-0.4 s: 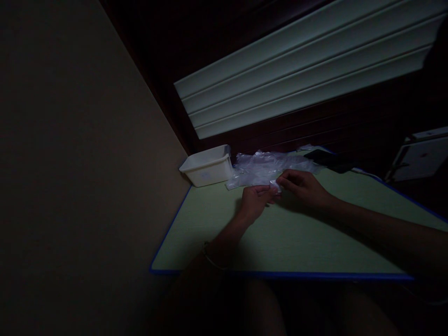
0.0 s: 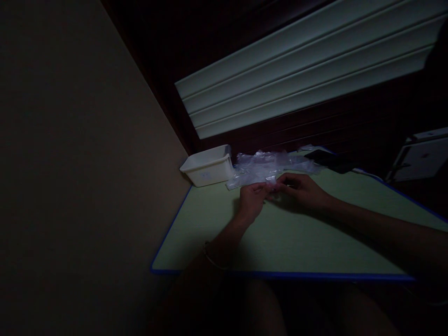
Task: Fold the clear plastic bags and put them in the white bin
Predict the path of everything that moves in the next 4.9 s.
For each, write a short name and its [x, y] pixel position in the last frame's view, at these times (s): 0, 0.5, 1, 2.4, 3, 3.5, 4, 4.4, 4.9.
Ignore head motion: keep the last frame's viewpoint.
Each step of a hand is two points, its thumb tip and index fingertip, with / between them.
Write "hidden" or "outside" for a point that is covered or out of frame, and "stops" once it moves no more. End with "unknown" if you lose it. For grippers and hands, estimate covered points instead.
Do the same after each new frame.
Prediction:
left hand: [273, 184]/[274, 186] [273, 183]/[274, 185] [276, 184]/[277, 187] [275, 183]/[276, 189] [269, 180]/[285, 187] [274, 183]/[287, 194] stops
right hand: [275, 186]/[275, 189] [275, 186]/[275, 190] [278, 182]/[278, 186] [283, 178]/[269, 183] [282, 177]/[270, 189] [283, 175]/[269, 185] stops

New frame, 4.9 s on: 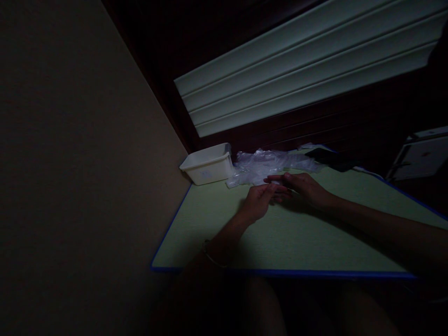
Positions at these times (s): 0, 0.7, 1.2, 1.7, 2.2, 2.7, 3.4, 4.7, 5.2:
left hand: [277, 183]/[289, 190] [277, 184]/[289, 191] [278, 184]/[290, 193] [277, 183]/[287, 191] [277, 184]/[288, 191] [277, 183]/[288, 190] [276, 183]/[287, 190] [273, 181]/[288, 191] [274, 182]/[278, 186]
right hand: [284, 174]/[268, 180] [283, 175]/[268, 184] [284, 172]/[268, 175] [282, 175]/[268, 186] [282, 175]/[267, 181] [283, 173]/[268, 179] [282, 175]/[268, 184] [284, 171]/[270, 179] [286, 174]/[268, 170]

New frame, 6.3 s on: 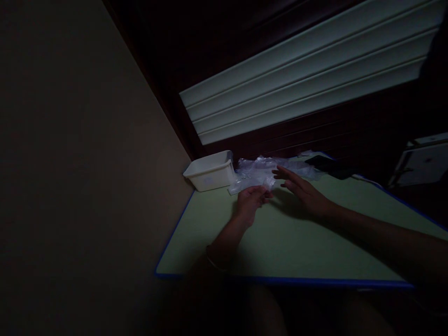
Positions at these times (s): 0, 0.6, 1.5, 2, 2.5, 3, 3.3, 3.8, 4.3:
small folded clear plastic bag: [268, 187] [206, 154] hidden hidden hidden hidden hidden hidden hidden
clear plastic bag: hidden hidden hidden hidden hidden hidden hidden [249, 163] [252, 150]
left hand: [266, 188]/[267, 190] [202, 154]/[202, 154] [211, 176]/[212, 175] [217, 167]/[216, 169] unknown
right hand: [285, 183]/[276, 167] [279, 197]/[270, 187] [284, 206]/[272, 194] [282, 205]/[270, 193] [279, 202]/[267, 194] [278, 196]/[268, 196] [277, 196]/[268, 198] [276, 195]/[267, 199] [282, 179]/[275, 184]

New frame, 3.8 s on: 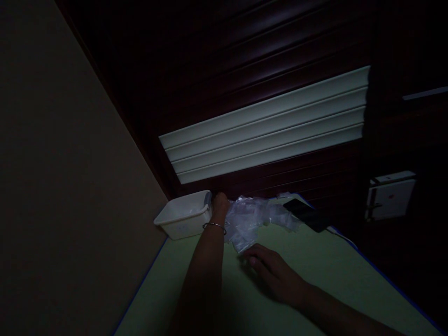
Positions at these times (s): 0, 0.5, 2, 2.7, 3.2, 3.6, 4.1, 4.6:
clear plastic bag: [231, 202] [232, 193] [258, 264] [252, 251] [260, 285] [256, 252] [260, 265] [267, 296]
left hand: [230, 201]/[226, 199] [232, 186]/[230, 177] [253, 251]/[242, 226] [233, 233]/[233, 228] [247, 246]/[247, 241] [228, 226]/[232, 229] [246, 254]/[241, 246] [250, 257]/[245, 235]
right hand: [251, 260]/[243, 262] [258, 237]/[252, 239] [261, 242]/[254, 243] [264, 240]/[260, 228] [261, 253]/[258, 250] [266, 228]/[268, 234] [268, 239]/[268, 221] [265, 244]/[259, 232]

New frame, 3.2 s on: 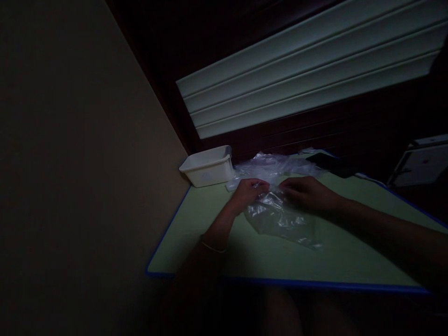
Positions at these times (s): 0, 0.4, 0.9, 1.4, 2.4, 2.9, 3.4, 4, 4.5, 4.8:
clear plastic bag: [280, 216] [277, 192] [280, 204] [286, 223] [280, 238] [283, 237] [283, 237] [287, 234] [289, 235] [288, 231]
left hand: [270, 187]/[268, 185] [251, 170]/[253, 175] [267, 194]/[262, 189] [271, 196]/[265, 181] [273, 203]/[273, 198] [273, 204]/[273, 198] [273, 204]/[272, 197] [266, 197]/[265, 193] [276, 214]/[274, 205] [264, 196]/[267, 194]
right hand: [284, 191]/[280, 190] [289, 172]/[290, 178] [289, 184]/[290, 170] [288, 184]/[281, 177] [290, 197]/[278, 178] [288, 191]/[282, 179] [285, 194]/[279, 191] [293, 214]/[277, 204] [291, 205]/[279, 199] [290, 190]/[284, 186]

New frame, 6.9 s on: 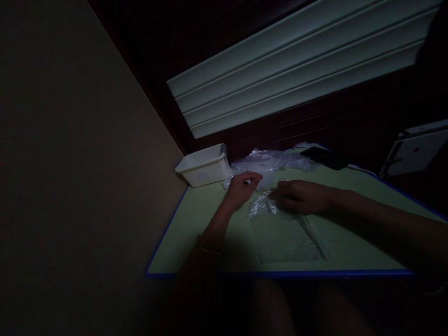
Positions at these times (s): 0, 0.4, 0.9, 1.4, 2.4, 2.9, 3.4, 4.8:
left hand: [259, 178]/[263, 178] [261, 182]/[266, 183] [262, 188]/[266, 191] [264, 198]/[264, 205] [266, 197]/[273, 198] [263, 193]/[270, 189] [263, 197]/[269, 189] [258, 195]/[266, 186]
right hand: [282, 204]/[273, 205] [281, 204]/[271, 204] [283, 199]/[275, 203] [286, 196]/[278, 199] [286, 197]/[276, 198] [284, 199]/[270, 195] stops

